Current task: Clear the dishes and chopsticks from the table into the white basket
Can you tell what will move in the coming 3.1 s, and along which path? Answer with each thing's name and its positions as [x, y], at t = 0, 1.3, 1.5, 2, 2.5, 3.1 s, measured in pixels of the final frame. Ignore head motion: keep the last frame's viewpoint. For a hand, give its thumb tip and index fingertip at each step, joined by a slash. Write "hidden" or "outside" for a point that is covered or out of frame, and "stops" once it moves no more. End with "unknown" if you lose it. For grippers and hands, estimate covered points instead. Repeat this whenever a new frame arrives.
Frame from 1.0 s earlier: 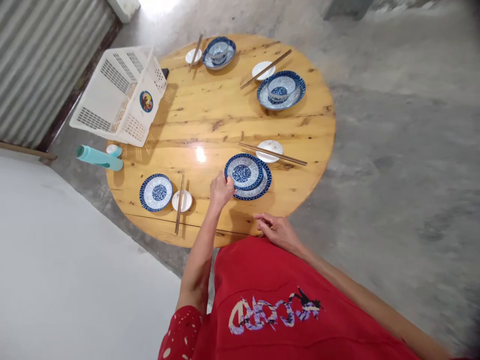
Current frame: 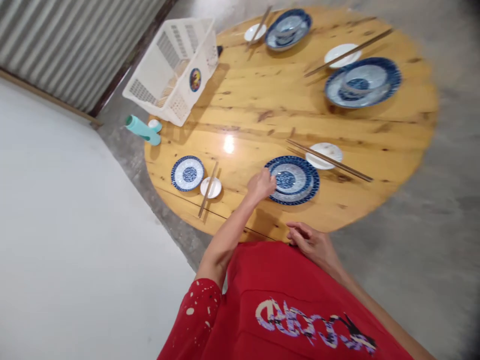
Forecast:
blue-and-white patterned bowl: [289, 179] [286, 177] [285, 178] [292, 181] [342, 208] [367, 225]
blue-and-white patterned bowl: hidden [283, 188] [281, 192] [286, 191] [330, 214] [355, 229]
blue-and-white patterned plate: [187, 173] [187, 173] [187, 173] [188, 175] [182, 166] [282, 175]
left hand: [272, 176]/[270, 174] [182, 199]/[186, 202] [181, 198]/[185, 200] [180, 184]/[182, 189] [171, 178]/[174, 183] [254, 178]/[254, 186]
right hand: [291, 230]/[284, 227] [294, 186]/[300, 189] [290, 182]/[293, 183] [293, 188]/[294, 186] [336, 214]/[338, 216] [358, 232]/[359, 233]

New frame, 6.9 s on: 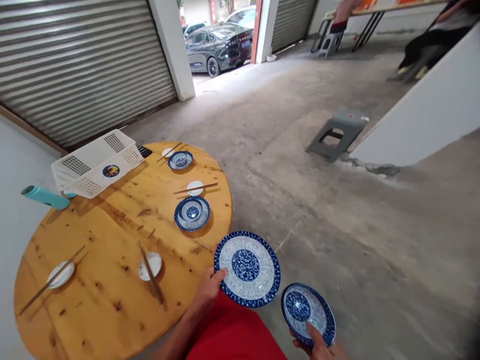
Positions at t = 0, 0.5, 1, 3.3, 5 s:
blue-and-white patterned bowl: [307, 313] [308, 216] [308, 160] hidden hidden
blue-and-white patterned plate: [247, 268] [269, 194] [259, 154] [110, 131] [131, 166]
left hand: [231, 269]/[226, 280] [252, 197]/[250, 206] [251, 157]/[251, 168] [116, 135]/[118, 136] [131, 169]/[129, 170]

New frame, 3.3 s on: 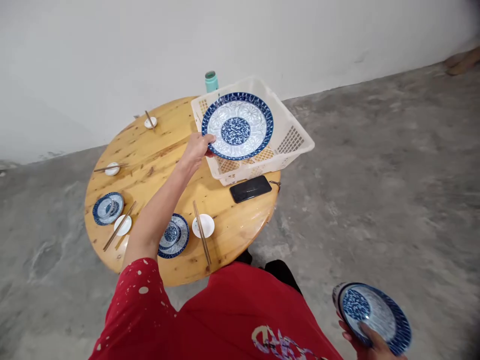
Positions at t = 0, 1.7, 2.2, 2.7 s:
blue-and-white patterned plate: [237, 127] [241, 158] [239, 161] [242, 162]
left hand: [216, 140]/[213, 143] [228, 159]/[227, 157] [227, 155]/[228, 150] [242, 150]/[247, 150]

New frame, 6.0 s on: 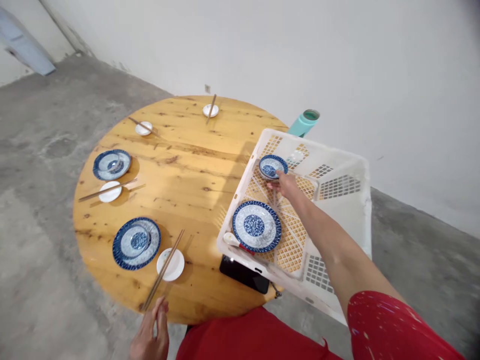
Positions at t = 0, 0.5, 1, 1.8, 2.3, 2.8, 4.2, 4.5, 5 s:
blue-and-white patterned bowl: [111, 163] [111, 163] [111, 163] [111, 163] [111, 163] [111, 163] [116, 162] [120, 159] [126, 202]
blue-and-white patterned bowl: [137, 241] [137, 241] [137, 241] [137, 241] [137, 241] [137, 241] [137, 241] [141, 231] [140, 231]
left hand: [162, 305]/[163, 297] [145, 295]/[155, 287] [125, 302]/[137, 293] outside outside [30, 348]/[51, 336] [107, 164]/[106, 169] [110, 162]/[112, 162] [117, 196]/[114, 199]

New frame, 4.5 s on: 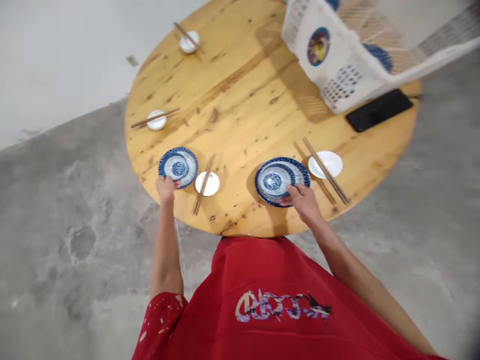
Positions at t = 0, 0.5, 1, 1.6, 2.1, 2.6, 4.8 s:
blue-and-white patterned bowl: [176, 167] [249, 167] [279, 178] [279, 181] [280, 183] hidden [377, 216]
blue-and-white patterned bowl: [277, 181] [278, 179] [283, 186] [286, 187] [282, 189] hidden [367, 220]
blue-and-white patterned plate: [179, 168] [179, 168] [179, 168] [179, 168] [181, 171] hidden [272, 181]
left hand: [171, 178]/[173, 177] [235, 173]/[235, 178] [264, 180]/[266, 176] [265, 182]/[259, 178] [174, 186]/[173, 188] unknown
right hand: [283, 186]/[292, 191] [300, 182]/[298, 184] [308, 182]/[304, 185] [295, 185]/[294, 187] [286, 188]/[288, 190] unknown

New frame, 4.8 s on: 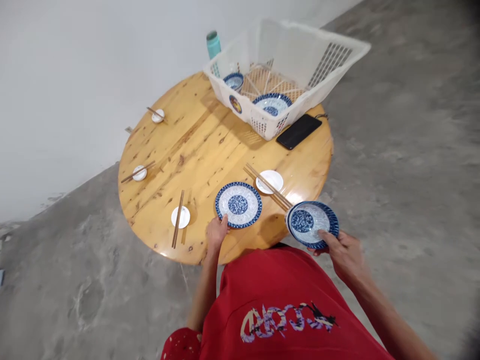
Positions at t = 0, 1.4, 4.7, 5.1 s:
blue-and-white patterned bowl: [312, 223] [357, 216] hidden hidden
blue-and-white patterned bowl: [307, 228] [349, 219] hidden hidden
blue-and-white patterned plate: [239, 205] [239, 202] [264, 119] [264, 120]
left hand: [226, 215]/[227, 225] [234, 210]/[231, 216] [254, 110]/[248, 115] [252, 113]/[243, 113]
right hand: [315, 230]/[318, 239] [359, 225]/[362, 237] unknown

